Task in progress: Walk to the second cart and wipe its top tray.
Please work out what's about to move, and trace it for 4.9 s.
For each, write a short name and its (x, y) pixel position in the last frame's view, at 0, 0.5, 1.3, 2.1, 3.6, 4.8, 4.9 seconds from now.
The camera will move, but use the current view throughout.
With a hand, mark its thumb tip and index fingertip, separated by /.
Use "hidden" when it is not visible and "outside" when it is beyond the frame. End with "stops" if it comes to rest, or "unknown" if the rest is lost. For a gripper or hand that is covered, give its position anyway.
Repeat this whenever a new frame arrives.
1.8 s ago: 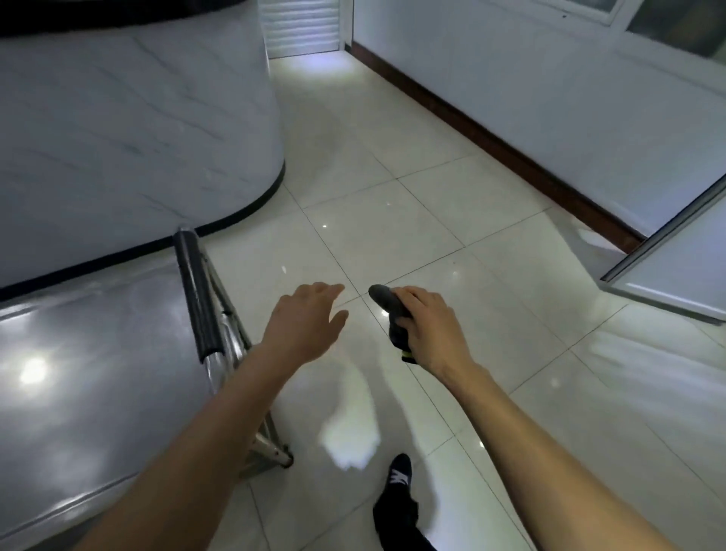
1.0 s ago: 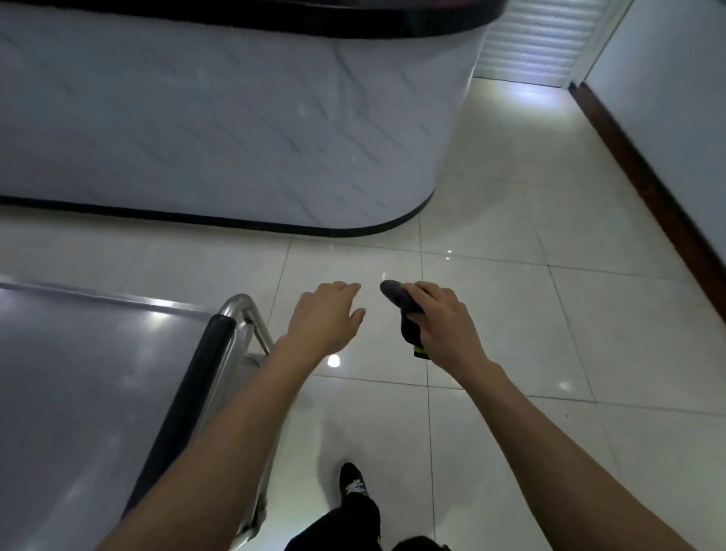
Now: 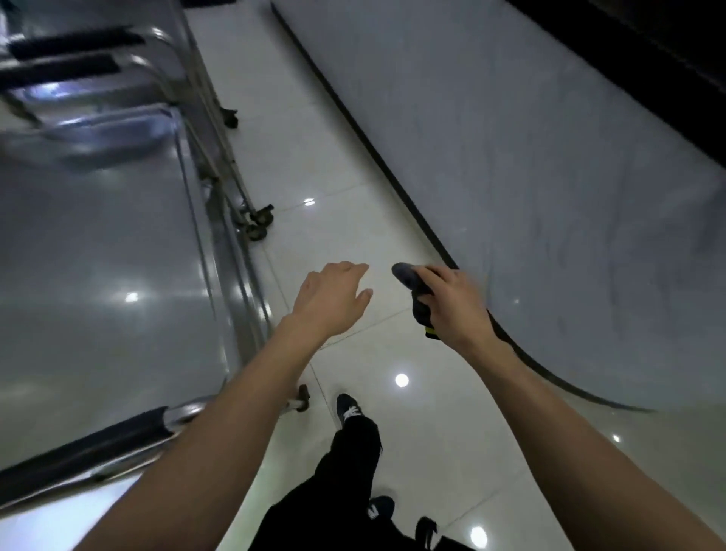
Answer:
dark folded cleaning cloth with yellow underside: (420, 298) (365, 209) (303, 227) (291, 281) (245, 347) (250, 366) (244, 355)
left hand: (369, 287)/(363, 261) (321, 215)/(307, 202) (298, 265)/(280, 272) (303, 316)/(290, 324) (282, 372)/(279, 377) (289, 375)/(288, 383) (280, 366)/(277, 374)
right hand: (427, 297)/(414, 269) (371, 203)/(352, 190) (303, 221)/(281, 224) (286, 278)/(286, 283) (246, 349)/(234, 361) (254, 367)/(239, 380) (250, 355)/(234, 367)

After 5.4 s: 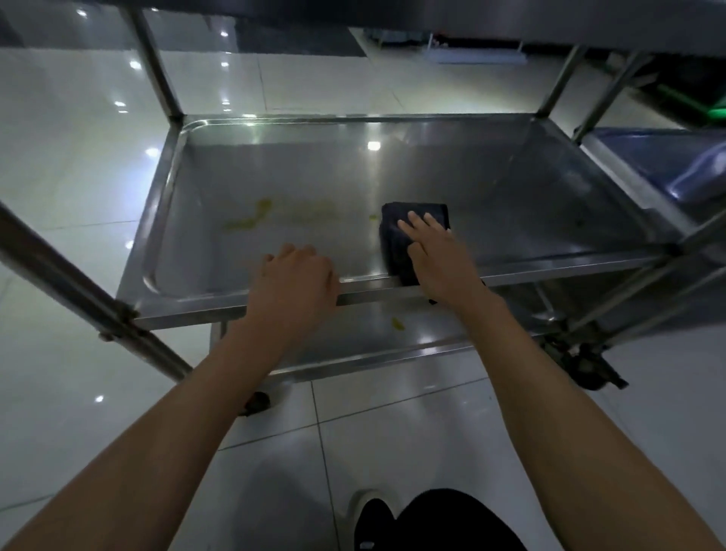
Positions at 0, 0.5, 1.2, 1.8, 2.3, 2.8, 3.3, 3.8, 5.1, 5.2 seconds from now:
dark folded cleaning cloth with yellow underside: (412, 239) (459, 235) (283, 236) (218, 234) (448, 218) (439, 217) (286, 215) (176, 213) (351, 196) (312, 199)
left hand: (329, 269)/(315, 283) (322, 276)/(315, 287) (205, 297)/(199, 301) (200, 291)/(198, 302) (360, 243)/(356, 241) (351, 259)/(347, 252) (210, 266)/(203, 275) (195, 277)/(201, 275) (284, 246)/(269, 244) (252, 260)/(237, 267)
right hand: (414, 243)/(401, 222) (453, 239)/(441, 216) (262, 244)/(259, 215) (201, 235)/(190, 214) (444, 216)/(438, 197) (428, 210)/(419, 191) (270, 219)/(261, 195) (154, 222)/(140, 198) (335, 197)/(327, 179) (296, 202)/(286, 182)

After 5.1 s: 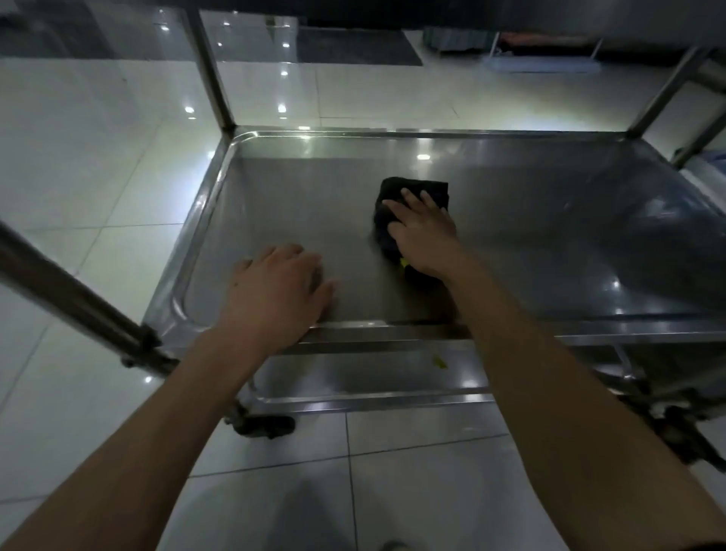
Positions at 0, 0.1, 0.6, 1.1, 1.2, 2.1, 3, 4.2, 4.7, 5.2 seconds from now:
dark folded cleaning cloth with yellow underside: (411, 222) (368, 223) (249, 242) (242, 278) (241, 284) (396, 323) (678, 278) (592, 275) outside (710, 272)
left hand: (335, 278)/(318, 273) (299, 292)/(282, 297) (220, 367)/(220, 337) (206, 411)/(199, 358) (206, 408)/(200, 357) (336, 381)/(312, 359) (623, 303)/(597, 296) (558, 308)/(537, 297) (560, 313)/(539, 300) (551, 291)/(527, 278)
right hand: (393, 222)/(386, 200) (350, 225)/(341, 202) (232, 248)/(220, 221) (227, 289)/(216, 262) (227, 296)/(214, 268) (394, 336)/(383, 303) (680, 286)/(656, 256) (585, 290)/(567, 256) outside (704, 277)/(684, 249)

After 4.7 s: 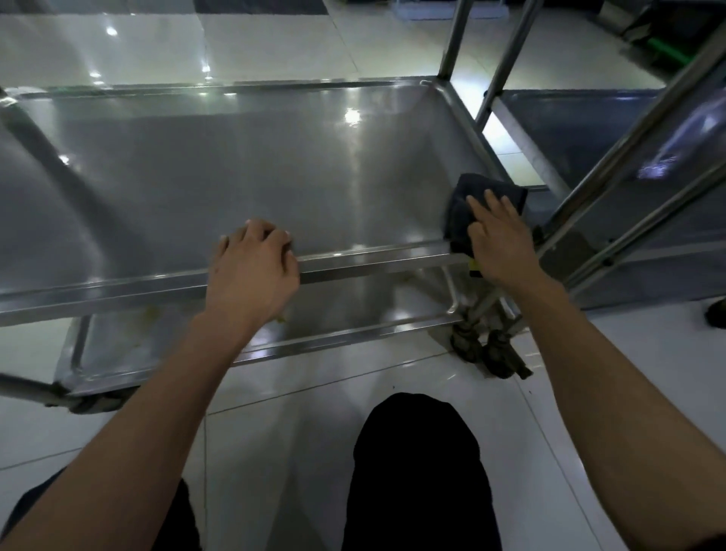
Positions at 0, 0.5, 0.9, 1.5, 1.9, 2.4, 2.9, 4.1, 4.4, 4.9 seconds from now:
dark folded cleaning cloth with yellow underside: (482, 214) (451, 206) (271, 185) (358, 183) (477, 172) (402, 163) (288, 160) (479, 182) (470, 205) (361, 246)
left hand: (286, 255)/(282, 246) (279, 236)/(268, 226) (271, 246)/(245, 226) (302, 232)/(286, 210) (341, 215)/(324, 201) (327, 213)/(316, 195) (294, 216)/(285, 202) (314, 214)/(285, 209) (313, 215)/(284, 210) (293, 234)/(281, 238)
right hand: (478, 222)/(475, 200) (441, 211)/(436, 187) (259, 194)/(246, 171) (351, 185)/(343, 164) (461, 169)/(462, 156) (390, 162)/(387, 141) (283, 167)/(275, 155) (458, 176)/(466, 161) (441, 217)/(454, 196) (340, 265)/(347, 238)

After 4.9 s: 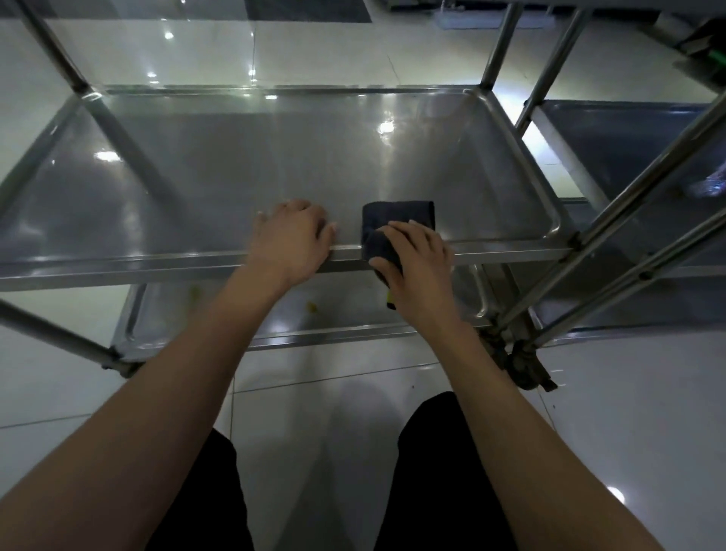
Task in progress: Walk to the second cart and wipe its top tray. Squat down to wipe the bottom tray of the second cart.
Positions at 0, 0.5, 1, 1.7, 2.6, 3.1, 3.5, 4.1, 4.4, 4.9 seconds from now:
dark folded cleaning cloth with yellow underside: (397, 240) (382, 244) (342, 252) (242, 320) (231, 319) (197, 318) (149, 319) (213, 315) (287, 310) (339, 308)
left hand: (334, 225)/(321, 228) (313, 260)/(318, 244) (274, 291)/(280, 251) (192, 342)/(194, 308) (160, 358)/(163, 342) (143, 365)/(147, 355) (130, 380)/(134, 360) (183, 353)/(183, 339) (251, 348)/(250, 335) (265, 357)/(258, 342)
right hand: (376, 257)/(383, 232) (356, 269)/(362, 233) (317, 278)/(323, 245) (241, 314)/(241, 299) (219, 325)/(224, 305) (183, 331)/(187, 305) (136, 331)/(131, 310) (207, 325)/(202, 303) (285, 319)/(282, 299) (331, 316)/(331, 295)

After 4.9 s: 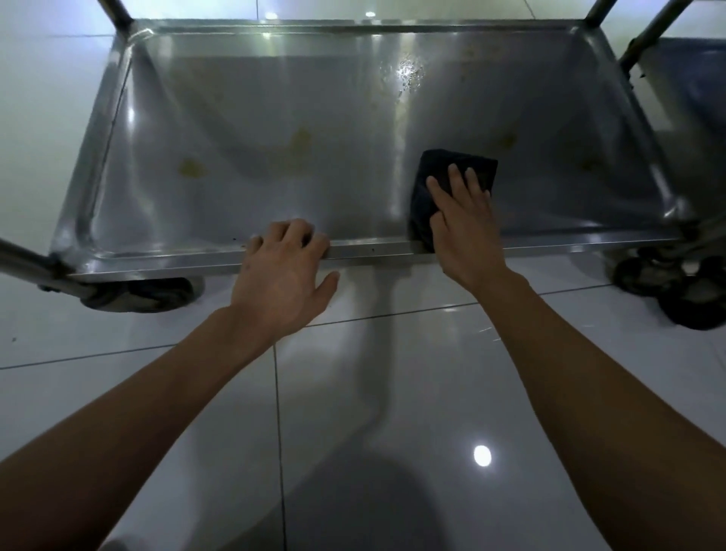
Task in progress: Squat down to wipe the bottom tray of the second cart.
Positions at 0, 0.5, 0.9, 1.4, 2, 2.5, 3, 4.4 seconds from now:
dark folded cleaning cloth with yellow underside: (450, 198) (292, 188) (186, 182) (140, 175) (387, 173) (445, 172) (258, 158) (382, 165)
left hand: (334, 276)/(317, 253) (179, 247)/(175, 238) (142, 268)/(154, 248) (150, 277)/(156, 242) (313, 225)/(308, 206) (325, 221)/(321, 205) (157, 228)/(153, 211) (337, 232)/(342, 219)
right hand: (439, 211)/(434, 177) (275, 198)/(269, 164) (166, 190)/(154, 163) (127, 182)/(108, 158) (377, 178)/(370, 154) (431, 171)/(426, 144) (238, 161)/(230, 135) (372, 170)/(361, 143)

